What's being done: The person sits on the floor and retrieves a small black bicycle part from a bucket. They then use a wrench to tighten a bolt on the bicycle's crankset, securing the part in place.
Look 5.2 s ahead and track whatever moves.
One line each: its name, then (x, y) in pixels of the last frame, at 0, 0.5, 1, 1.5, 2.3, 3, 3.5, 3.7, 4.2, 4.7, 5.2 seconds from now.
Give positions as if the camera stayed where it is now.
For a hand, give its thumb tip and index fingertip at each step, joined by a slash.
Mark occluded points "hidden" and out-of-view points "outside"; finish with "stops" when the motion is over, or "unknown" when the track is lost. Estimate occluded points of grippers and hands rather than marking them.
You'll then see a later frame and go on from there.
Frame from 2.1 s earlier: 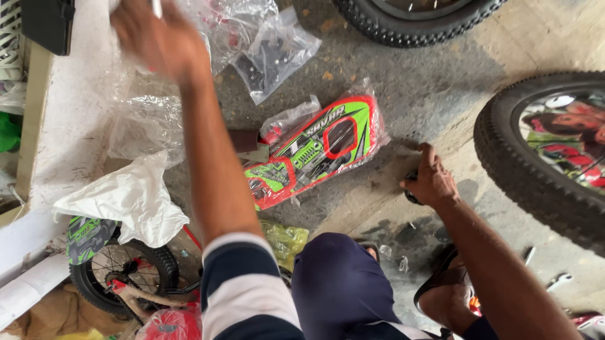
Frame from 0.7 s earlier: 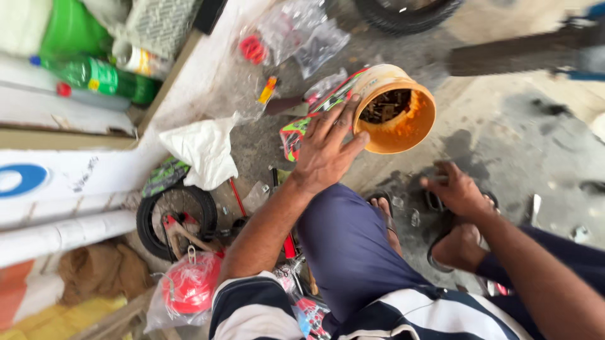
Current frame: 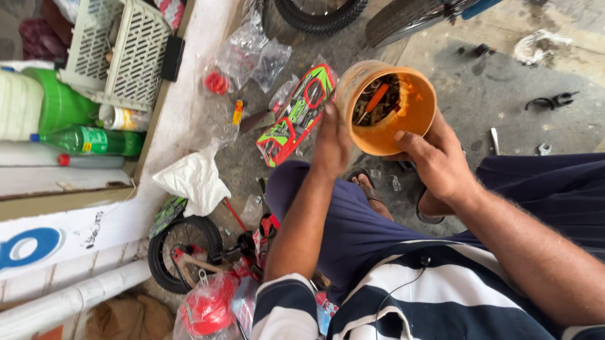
orange plastic bucket of hardware: (387, 109) (379, 114) (381, 115) (382, 120) (382, 116) (368, 120) (357, 109) (355, 113) (360, 108) (369, 101) (378, 100)
left hand: (327, 105)/(338, 84) (325, 102)/(354, 90) (330, 105)/(362, 97) (328, 105)/(363, 98) (326, 103)/(361, 93) (315, 101)/(348, 84) (304, 104)/(339, 81) (304, 104)/(343, 78) (304, 104)/(344, 78) (311, 104)/(348, 82) (319, 100)/(358, 83)
right hand: (400, 130)/(402, 102) (414, 163)/(409, 146) (382, 162)/(375, 148) (392, 182)/(372, 161) (397, 167)/(377, 154) (397, 121)/(386, 99) (388, 121)/(390, 94) (387, 108)/(377, 86) (390, 113)/(389, 101) (376, 145)/(373, 135) (359, 128)/(357, 114)

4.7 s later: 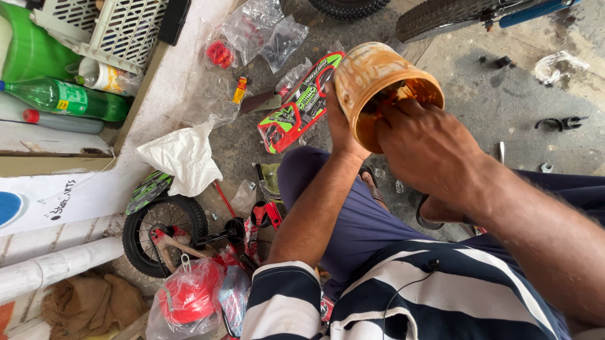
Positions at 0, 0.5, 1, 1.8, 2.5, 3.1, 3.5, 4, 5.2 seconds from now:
orange plastic bucket of hardware: (386, 93) (396, 92) (394, 95) (401, 97) (378, 98) (380, 95) (371, 95) (379, 100) (379, 99)
left hand: (323, 88)/(366, 69) (334, 84)/(377, 72) (334, 87)/(369, 72) (337, 87)/(371, 77) (317, 87)/(357, 66) (320, 88)/(355, 67) (316, 90)/(354, 65) (322, 88)/(365, 68) (321, 92)/(360, 75)
right hand: (394, 138)/(392, 127) (375, 118)/(374, 104) (384, 118)/(375, 97) (378, 121)/(375, 95) (408, 123)/(411, 118) (422, 100)/(422, 77) (399, 116)/(418, 70) (424, 86)/(412, 57) (389, 166)/(379, 150)

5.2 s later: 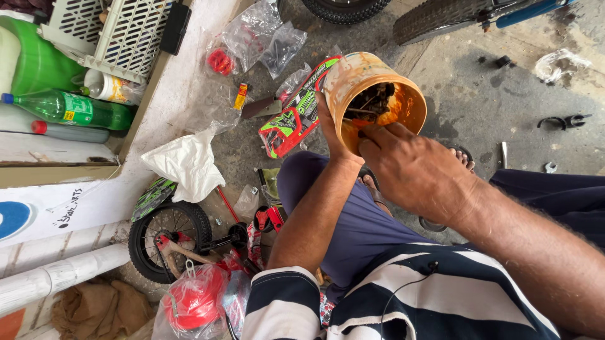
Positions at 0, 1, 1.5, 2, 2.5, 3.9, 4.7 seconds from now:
orange plastic bucket of hardware: (373, 102) (387, 99) (379, 104) (410, 74) (371, 112) hidden hidden
small metal nut: hidden hidden (421, 129) hidden hidden outside outside
left hand: (316, 97)/(354, 79) (326, 96)/(360, 80) (323, 95)/(354, 77) (358, 75)/(397, 47) (361, 94)/(394, 86) (374, 183)/(365, 185) (378, 179)/(369, 176)
right hand: (383, 168)/(373, 152) (364, 108)/(363, 92) (433, 129)/(431, 129) (543, 206)/(547, 200) outside outside outside

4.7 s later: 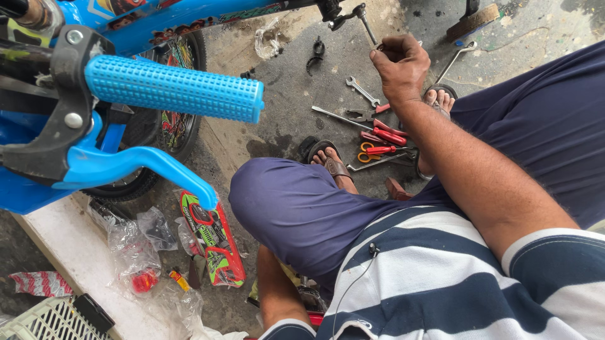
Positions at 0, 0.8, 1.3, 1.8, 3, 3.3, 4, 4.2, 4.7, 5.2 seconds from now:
black bicycle pedal: (307, 147) (314, 147) (319, 147) hidden (338, 96) (334, 101) (338, 103) (338, 103) (326, 100) (324, 97)
small metal nut: (380, 47) hidden hidden hidden (372, 84) (353, 87) (349, 86) (348, 86) (345, 85) hidden
left hand: (288, 217)/(286, 218) (302, 188)/(278, 174) (296, 172)/(283, 157) (242, 144)/(252, 140) (331, 92)/(320, 65) (322, 90)/(321, 79) (326, 93)/(323, 86) (327, 92)/(324, 84) (314, 92)/(315, 81) (313, 92)/(310, 82)
right hand: (375, 52)/(383, 43) (372, 111)/(375, 108) (387, 121)/(394, 117) (374, 108)/(362, 105) (378, 85)/(376, 76) (360, 91)/(357, 83) (351, 94)/(355, 86) (350, 92)/(357, 86) (357, 85)/(354, 74) (340, 113)/(338, 84)

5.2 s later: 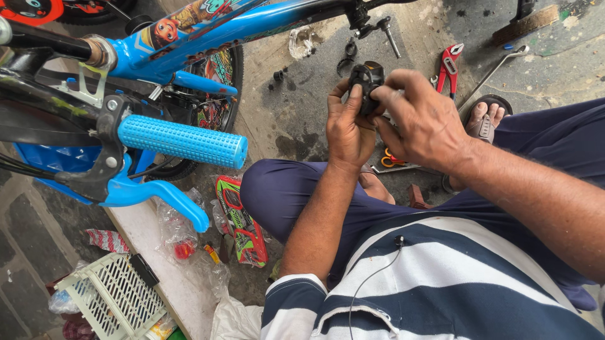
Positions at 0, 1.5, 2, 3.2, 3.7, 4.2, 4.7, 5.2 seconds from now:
black bicycle pedal: (366, 87) (370, 90) (361, 87) (334, 121) (301, 144) (281, 138) (284, 144) (290, 134)
left hand: (352, 92)/(350, 81) (375, 96)/(349, 92) (363, 91)/(344, 75) (320, 120)/(323, 99) (281, 124)/(290, 118) (266, 135)/(272, 116) (266, 138)/(274, 116) (273, 134)/(274, 118)
right hand: (377, 118)/(378, 88) (417, 75)/(395, 82) (386, 73)/(379, 84) (376, 119)/(376, 119) (366, 123)/(364, 115) (373, 118)/(375, 116) (373, 112)/(371, 107) (365, 119)/(365, 115)

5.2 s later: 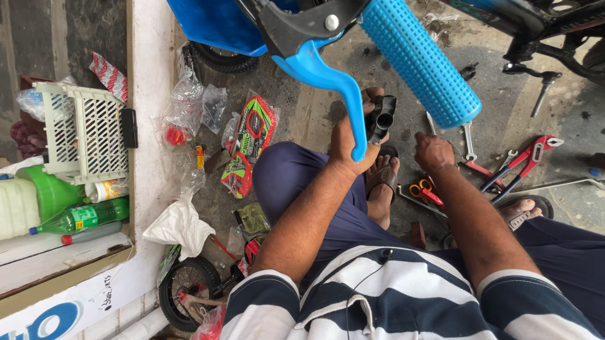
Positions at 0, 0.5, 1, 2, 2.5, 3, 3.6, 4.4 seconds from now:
orange plastic bucket of hardware: hidden hidden hidden (300, 204) (325, 181) (296, 169) (288, 156) (284, 168)
black bicycle pedal: (381, 118) (381, 132) (368, 140) (238, 181) (303, 215) (268, 218) (274, 205) (286, 201)
left hand: (368, 107)/(378, 93) (367, 105)/(379, 93) (358, 104)/(368, 91) (243, 139)/(255, 137) (314, 189)/(308, 194) (285, 184)/(285, 185) (287, 183)/(295, 178) (260, 170)/(282, 150)
right hand: (419, 147)/(421, 144) (390, 121)/(389, 117) (388, 132)/(384, 125) (418, 134)/(421, 129) unknown

